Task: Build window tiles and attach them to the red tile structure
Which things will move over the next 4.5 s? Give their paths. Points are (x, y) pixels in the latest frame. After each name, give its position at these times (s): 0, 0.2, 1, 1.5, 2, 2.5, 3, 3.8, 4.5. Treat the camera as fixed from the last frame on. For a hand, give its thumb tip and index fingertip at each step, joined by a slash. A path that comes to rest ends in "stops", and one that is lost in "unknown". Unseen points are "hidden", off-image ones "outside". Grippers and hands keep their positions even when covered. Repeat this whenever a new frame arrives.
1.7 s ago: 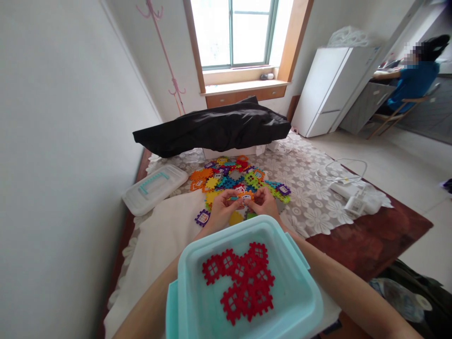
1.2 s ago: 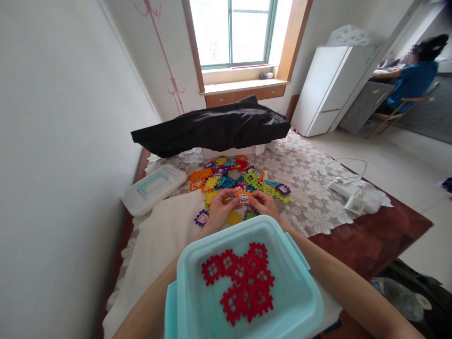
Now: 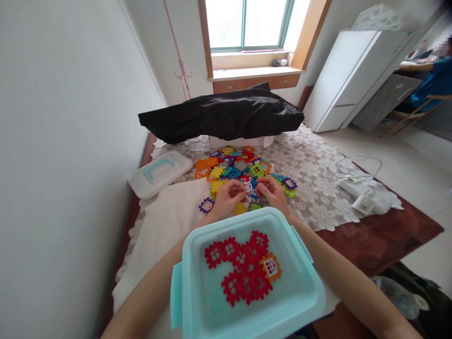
small white window insert: (248, 186) (251, 195) (269, 177) (281, 176) hidden hidden hidden hidden hidden
gray gear tile with white window: hidden hidden (268, 192) (268, 192) (268, 192) (268, 188) (266, 187) (262, 181) (254, 188)
left hand: (249, 193)/(243, 192) (254, 200)/(250, 198) (241, 185)/(236, 181) (232, 180)/(229, 178) (238, 185)/(237, 184) (242, 188)/(241, 189) (244, 191)/(244, 190) (243, 186)/(244, 183) (248, 190)/(244, 187)
right hand: (258, 185)/(257, 185) (251, 192)/(250, 190) (272, 178)/(272, 174) (282, 174)/(282, 174) (263, 206)/(257, 188) (270, 193)/(258, 189) (265, 196)/(259, 189) (259, 191)/(256, 178) (254, 189)/(258, 189)

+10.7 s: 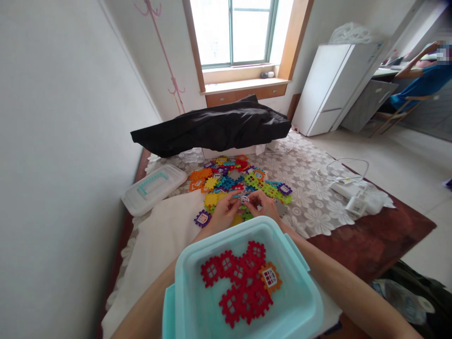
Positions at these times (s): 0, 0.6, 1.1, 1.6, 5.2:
gray gear tile with white window: (244, 199) (244, 200) (241, 192) (245, 197) (262, 207)
left hand: (244, 202)/(244, 194) (244, 203)/(244, 194) (238, 197)/(236, 188) (240, 201)/(238, 195) (224, 195)/(232, 198)
right hand: (246, 203)/(249, 202) (246, 204)/(248, 203) (249, 201)/(250, 196) (250, 196)/(251, 198) (338, 237)/(336, 255)

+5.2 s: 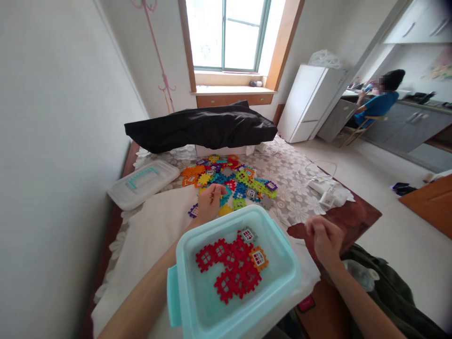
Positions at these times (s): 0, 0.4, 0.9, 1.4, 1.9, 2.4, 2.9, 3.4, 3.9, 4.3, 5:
orange gear tile with white window: (258, 258) (258, 258) (254, 253) (249, 247) (243, 240) (236, 197) (236, 197) (236, 197) (237, 193) (222, 186) (220, 184)
red gear tile: (233, 162) (233, 162) (233, 162) (233, 162) (233, 162) (233, 162) (233, 162) (231, 159) (236, 163) (238, 168) (229, 176)
left hand: (219, 187)/(225, 191) (219, 186)/(225, 189) (225, 188)/(229, 194) (225, 189)/(229, 196) (216, 185)/(221, 188) (193, 177)/(198, 178) (197, 177)/(202, 180) (221, 188)/(225, 189) (232, 196)/(236, 196) (219, 184)/(218, 178) (221, 184)/(217, 181)
right hand: (312, 219)/(311, 234) (260, 176)/(259, 176) (258, 285)/(237, 258) (249, 249)/(240, 246) (255, 241)/(244, 244) (240, 184)/(235, 184) (235, 167)/(228, 161) (231, 161)/(233, 163) (233, 165)/(232, 160) (235, 170)/(235, 166) (224, 184)/(223, 178)

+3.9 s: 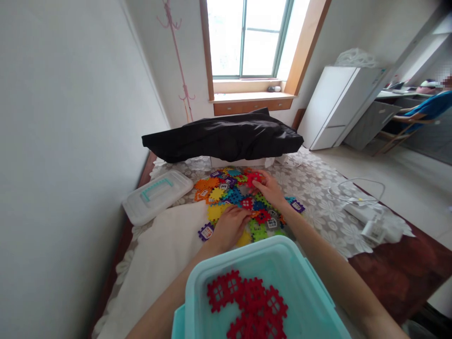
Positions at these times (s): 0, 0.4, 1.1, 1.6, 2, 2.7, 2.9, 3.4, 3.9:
orange gear tile with white window: (256, 215) (239, 205) (236, 203) (237, 202) (238, 205) (246, 226) stops
red gear tile: (255, 179) (257, 184) (248, 195) (249, 196) (248, 196) (262, 190) (252, 198) (235, 201) (225, 197)
left hand: (250, 219)/(255, 219) (236, 204)/(235, 196) (239, 205)/(233, 199) (233, 199)/(235, 200) (234, 201)/(236, 202) (245, 218)/(245, 222) (248, 217)/(247, 216) (235, 202)/(230, 207) (230, 198)/(225, 189)
right hand: (252, 181)/(251, 175) (254, 187)/(254, 182) (242, 206)/(240, 197) (239, 198)/(240, 198) (237, 201)/(238, 200) (253, 193)/(254, 192) (249, 199)/(248, 191) (246, 205)/(243, 207) (250, 211)/(248, 202)

